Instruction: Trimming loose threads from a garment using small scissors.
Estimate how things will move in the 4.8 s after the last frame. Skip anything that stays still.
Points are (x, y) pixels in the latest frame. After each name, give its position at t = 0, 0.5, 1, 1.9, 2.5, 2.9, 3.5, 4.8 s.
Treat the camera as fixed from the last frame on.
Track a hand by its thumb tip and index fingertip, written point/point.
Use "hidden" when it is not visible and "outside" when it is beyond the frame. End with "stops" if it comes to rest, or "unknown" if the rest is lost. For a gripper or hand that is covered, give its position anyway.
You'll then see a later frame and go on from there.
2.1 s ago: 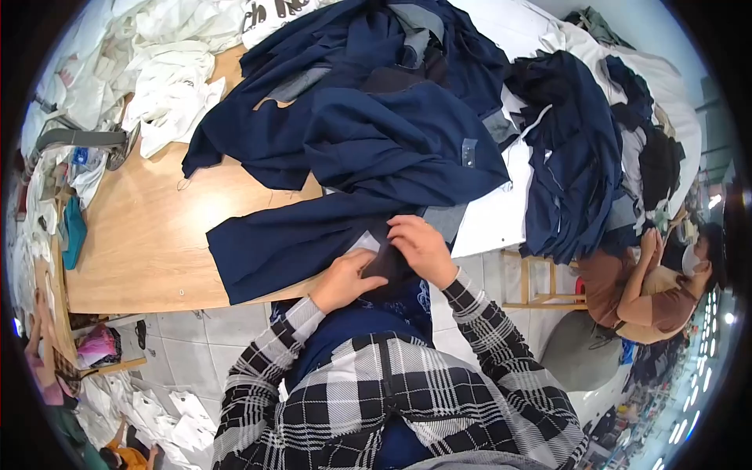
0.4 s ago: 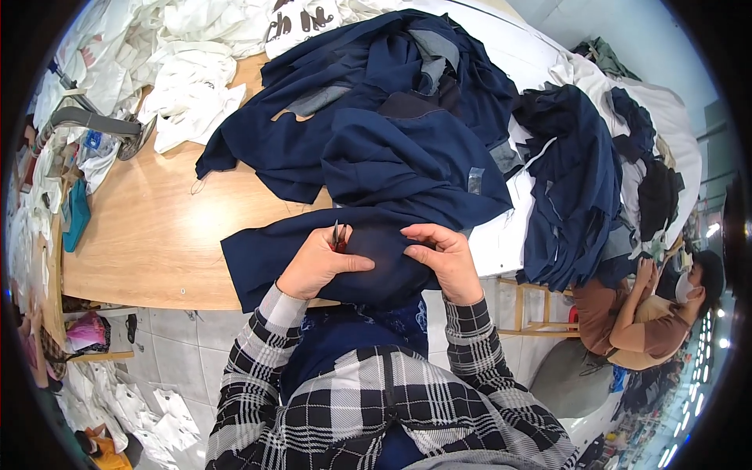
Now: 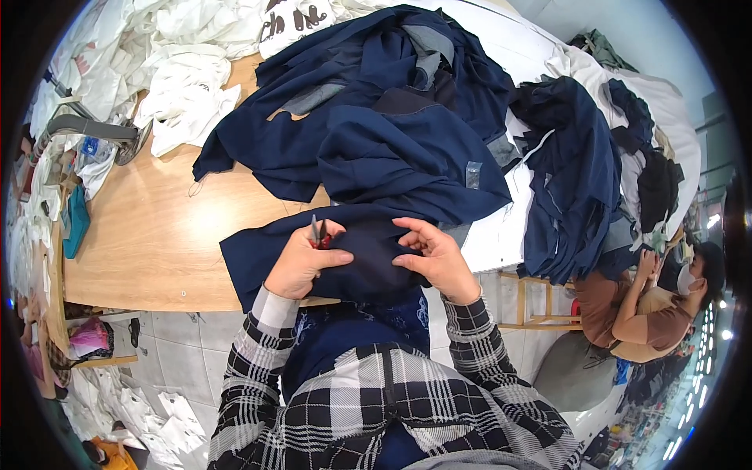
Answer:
red-handled thread snips: (318, 236) (302, 250) (364, 251) (361, 248) (357, 249) (354, 246) (355, 238) (379, 274)
left hand: (353, 256)/(344, 233) (330, 270)/(322, 250) (385, 274)/(392, 254) (389, 271)/(384, 262) (382, 267)/(381, 267) (378, 260)/(376, 262) (371, 253)/(367, 228) (381, 292)/(361, 275)
right hand: (396, 259)/(396, 224) (412, 241)/(406, 234) (407, 259)/(400, 257) (407, 261)/(401, 261) (401, 268)/(396, 260) (402, 269)/(403, 250) (400, 271)/(387, 257) (400, 281)/(381, 258)

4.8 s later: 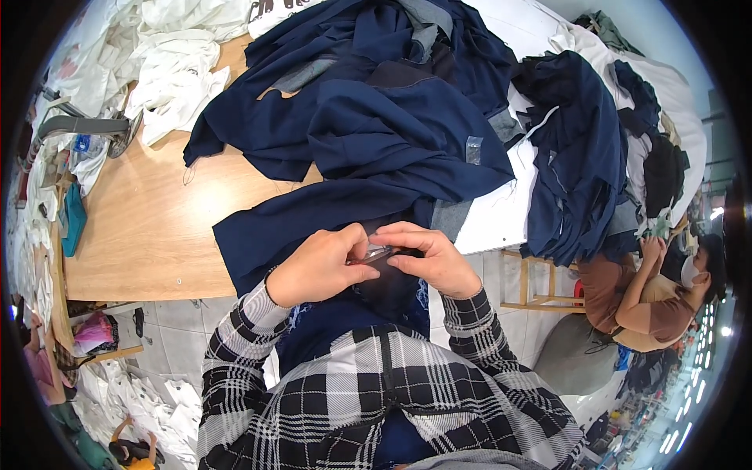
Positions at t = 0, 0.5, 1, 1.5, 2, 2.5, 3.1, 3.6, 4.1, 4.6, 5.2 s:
red-handled thread snips: (371, 255) (371, 255) (349, 238) (352, 240) (355, 243) (368, 230) (260, 240) (251, 271) (394, 258) (395, 255) (394, 249)
left hand: (374, 274)/(353, 257) (375, 274)/(351, 258) (378, 258)/(381, 212) (313, 363)/(317, 359) (376, 266)/(387, 229) (394, 248)/(393, 248) (284, 242)/(293, 240) (270, 291)/(261, 253) (403, 273)/(393, 239) (405, 268)/(390, 242) (406, 262)/(390, 238)
right hand: (394, 263)/(374, 238) (393, 264)/(373, 240) (403, 271)/(384, 236) (418, 249)/(415, 206) (417, 252)/(411, 216) (421, 235)/(422, 198) (422, 237)/(424, 200) (416, 242)/(418, 200) (422, 233)/(422, 198) stops

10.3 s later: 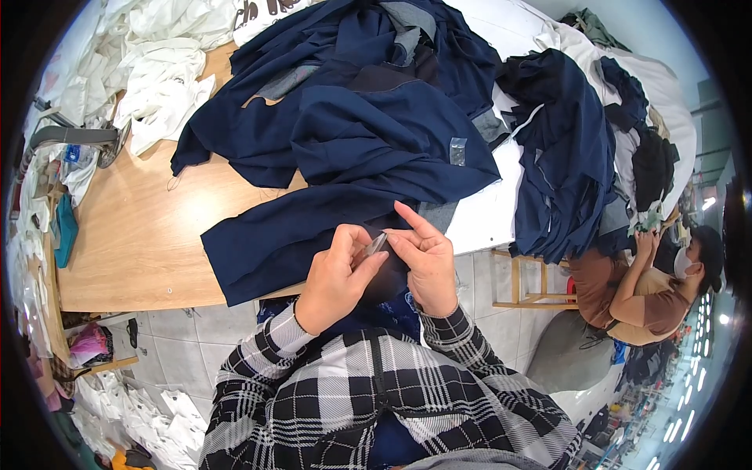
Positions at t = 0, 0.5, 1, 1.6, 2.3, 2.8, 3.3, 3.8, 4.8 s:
red-handled thread snips: (372, 247) (373, 249) (373, 247) (374, 245) (375, 245) (374, 245) (349, 240) (353, 230) (335, 235)
left hand: (382, 255)/(363, 244) (381, 258)/(362, 244) (381, 256)/(363, 241) (382, 254)/(365, 240) (383, 253)/(366, 239) (383, 255)/(364, 242) (375, 249)/(381, 241) (373, 238)/(372, 244) (361, 248)/(352, 246)

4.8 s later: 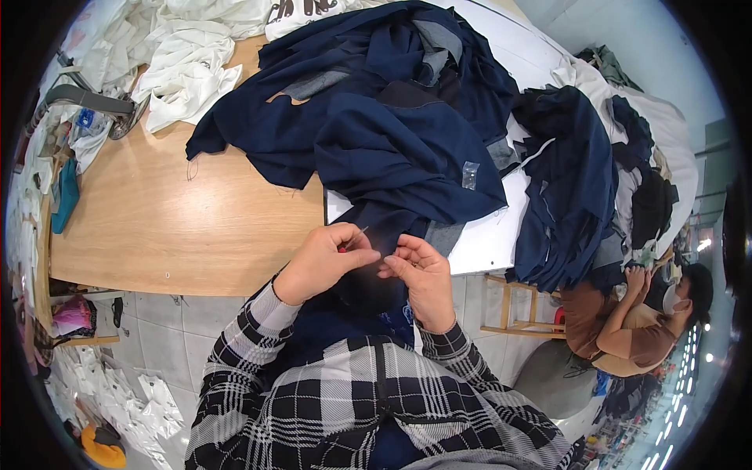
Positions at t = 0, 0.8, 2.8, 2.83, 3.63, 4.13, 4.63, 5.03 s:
red-handled thread snips: (350, 241) (356, 251) (360, 238) (359, 238) (354, 245) (357, 232) (384, 257) (385, 254)
left hand: (374, 256)/(365, 254) (374, 260)/(372, 258) (384, 247)/(380, 251) (384, 248)/(381, 252) (374, 255)/(370, 252) (377, 245)/(375, 242) (389, 276)/(384, 248) (391, 271)/(384, 248)
right hand: (391, 258)/(393, 237) (395, 255)/(406, 217) (399, 258)/(399, 244) (395, 260)/(396, 248) (387, 265)/(387, 262) (398, 258)/(394, 253) (401, 248)/(397, 242) (402, 249)/(398, 242)

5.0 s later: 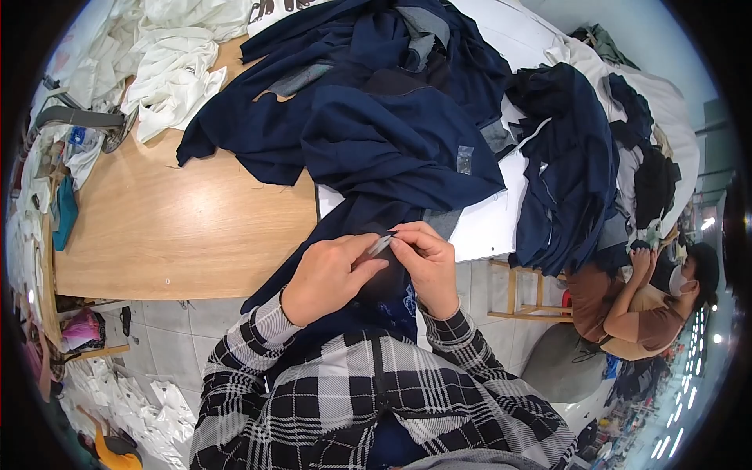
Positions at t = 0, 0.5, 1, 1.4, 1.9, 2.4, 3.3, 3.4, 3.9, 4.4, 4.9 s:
red-handled thread snips: (376, 248) (374, 247) (375, 248) (375, 248) (374, 249) (377, 250) (377, 249) (376, 249) (377, 250) (377, 251) (362, 234)
left hand: (383, 265)/(375, 241) (381, 265)/(375, 242) (382, 264)/(376, 245) (382, 263)/(378, 244) (380, 262)/(378, 252) (382, 262)/(380, 255) (383, 263)/(379, 252) (383, 262)/(381, 249) (382, 262)/(382, 250) (381, 262)/(384, 255) (378, 247)/(380, 226)

